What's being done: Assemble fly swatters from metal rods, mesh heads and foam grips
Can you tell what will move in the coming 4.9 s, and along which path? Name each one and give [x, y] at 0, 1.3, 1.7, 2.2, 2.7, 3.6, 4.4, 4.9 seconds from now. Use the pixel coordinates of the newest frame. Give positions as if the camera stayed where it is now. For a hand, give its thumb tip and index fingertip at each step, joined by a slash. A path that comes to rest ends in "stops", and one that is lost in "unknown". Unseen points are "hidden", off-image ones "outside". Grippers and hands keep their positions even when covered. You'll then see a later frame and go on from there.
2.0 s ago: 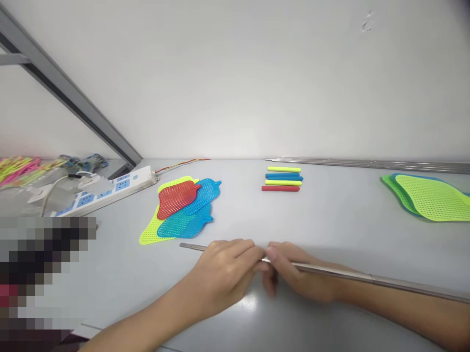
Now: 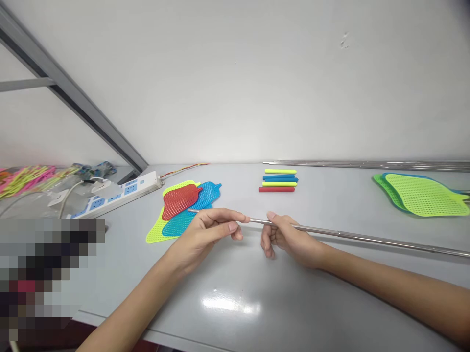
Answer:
telescopic metal rod: [329, 232] [331, 233] [332, 232] [331, 231] [333, 232] [328, 217] [318, 230] [319, 232]
left hand: [237, 226]/[244, 220] [239, 223]/[247, 228] [244, 226]/[247, 231] [241, 224]/[251, 214] [250, 239]/[258, 216] [239, 216]/[237, 225] [237, 222]/[236, 233] [239, 224]/[239, 237]
right hand: [268, 212]/[267, 250] [269, 213]/[268, 250] [268, 212]/[266, 250] [268, 212]/[267, 249] [268, 212]/[267, 249] [280, 202]/[285, 232] [269, 218]/[279, 245] [268, 221]/[278, 249]

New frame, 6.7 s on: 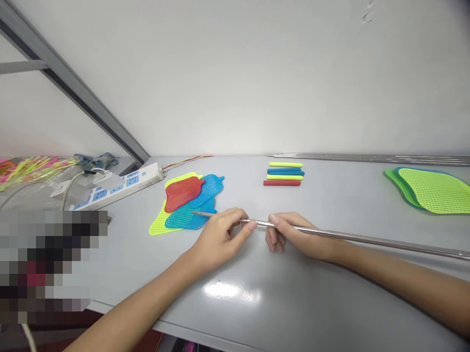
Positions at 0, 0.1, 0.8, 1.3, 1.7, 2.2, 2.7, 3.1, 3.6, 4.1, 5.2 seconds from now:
telescopic metal rod: [333, 234] [334, 232] [340, 216] [347, 215] [343, 217] [344, 225] [339, 226] [335, 226] [335, 226] [336, 224] [336, 231]
left hand: [253, 224]/[245, 232] [252, 222]/[246, 229] [243, 208]/[242, 208] [239, 212]/[241, 201] [252, 216]/[241, 203] [252, 220]/[230, 231] [250, 222]/[229, 237] [252, 225]/[230, 239] [251, 225]/[232, 240] [254, 224]/[235, 239] [255, 226]/[240, 234]
right hand: [270, 218]/[274, 246] [270, 216]/[273, 243] [277, 200]/[278, 226] [280, 195]/[278, 221] [276, 201]/[273, 230] [271, 212]/[267, 240] [271, 214]/[270, 246] [271, 214]/[273, 248] [270, 215]/[273, 248] [269, 213]/[261, 245] [269, 216]/[260, 253]

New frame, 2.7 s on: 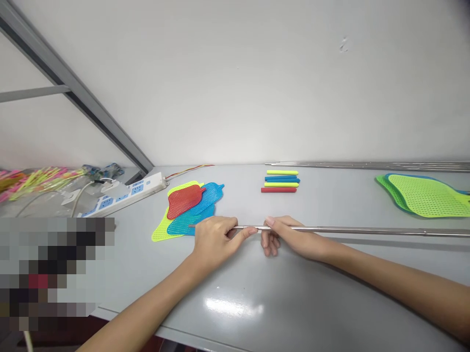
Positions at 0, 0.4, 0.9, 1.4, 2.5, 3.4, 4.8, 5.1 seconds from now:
left hand: [249, 227]/[228, 242] [250, 230]/[229, 244] [249, 230]/[231, 244] [252, 229]/[235, 244] [253, 231]/[239, 239] [252, 231]/[243, 238] [255, 234]/[255, 233] [253, 233]/[255, 234]
right hand: [267, 218]/[267, 250] [267, 219]/[269, 251] [266, 219]/[269, 251] [265, 218]/[258, 249] [266, 221]/[258, 257] [266, 220]/[250, 248] [264, 225]/[263, 267] [265, 223]/[264, 268]

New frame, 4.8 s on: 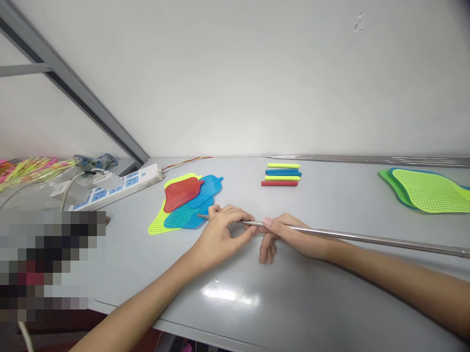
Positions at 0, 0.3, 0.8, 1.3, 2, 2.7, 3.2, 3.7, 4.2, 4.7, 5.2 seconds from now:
telescopic metal rod: [333, 234] [333, 231] [333, 230] [333, 226] [331, 213] [334, 202] [328, 207] [326, 211] [325, 218] stops
left hand: [256, 228]/[255, 227] [254, 227]/[255, 228] [252, 229]/[255, 227] [252, 229]/[257, 225] [238, 209]/[234, 211] [241, 212]/[229, 228] [240, 215]/[229, 229] [239, 216]/[227, 228] [241, 220]/[228, 231] [244, 223]/[230, 234] [248, 227]/[236, 239]
right hand: [265, 219]/[263, 262] [266, 217]/[264, 263] [265, 219]/[263, 260] [267, 216]/[252, 244] [275, 200]/[265, 234] [290, 196]/[295, 223] [283, 200]/[289, 227] [283, 201]/[287, 230] [279, 205]/[283, 235] [277, 210]/[282, 241] [276, 211]/[281, 243]

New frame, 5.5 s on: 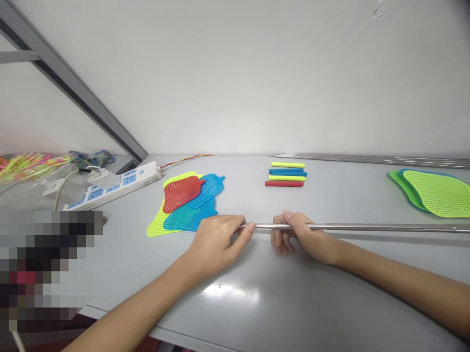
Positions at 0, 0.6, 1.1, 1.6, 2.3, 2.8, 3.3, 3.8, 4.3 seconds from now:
telescopic metal rod: [339, 227] [348, 215] [348, 209] [347, 209] [347, 210] [348, 213] [348, 213] [347, 222] [345, 239]
left hand: [252, 227]/[238, 241] [252, 223]/[240, 234] [241, 211]/[242, 212] [237, 208]/[234, 210] [237, 209]/[232, 211] [239, 214]/[235, 219] [240, 219]/[239, 225] [235, 239]/[241, 246] [235, 245]/[243, 250]
right hand: [280, 212]/[280, 246] [279, 205]/[280, 236] [283, 200]/[274, 207] [282, 212]/[274, 204] [284, 203]/[277, 207] [281, 203]/[272, 228] [280, 205]/[272, 232] [282, 216]/[282, 253] [279, 224]/[279, 264]

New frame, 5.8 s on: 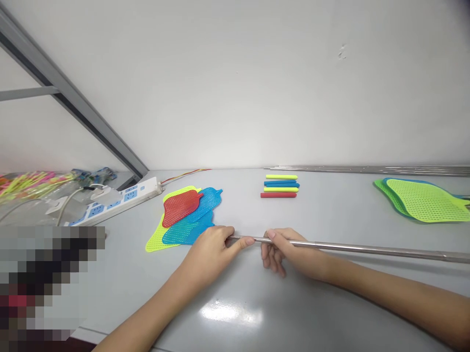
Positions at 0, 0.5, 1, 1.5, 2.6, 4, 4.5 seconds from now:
telescopic metal rod: [339, 247] [340, 255] [339, 261] [340, 257] [340, 252] [344, 243] [342, 240]
left hand: [246, 238]/[227, 252] [246, 239]/[230, 252] [245, 242]/[231, 254] [249, 240]/[238, 255] [247, 236]/[240, 245] [250, 231]/[228, 240] [247, 232]/[226, 243]
right hand: [267, 231]/[266, 260] [268, 234]/[267, 263] [265, 242]/[267, 267] [264, 243]/[266, 266] [266, 231]/[264, 256] [269, 224]/[266, 252] [268, 225]/[265, 254]

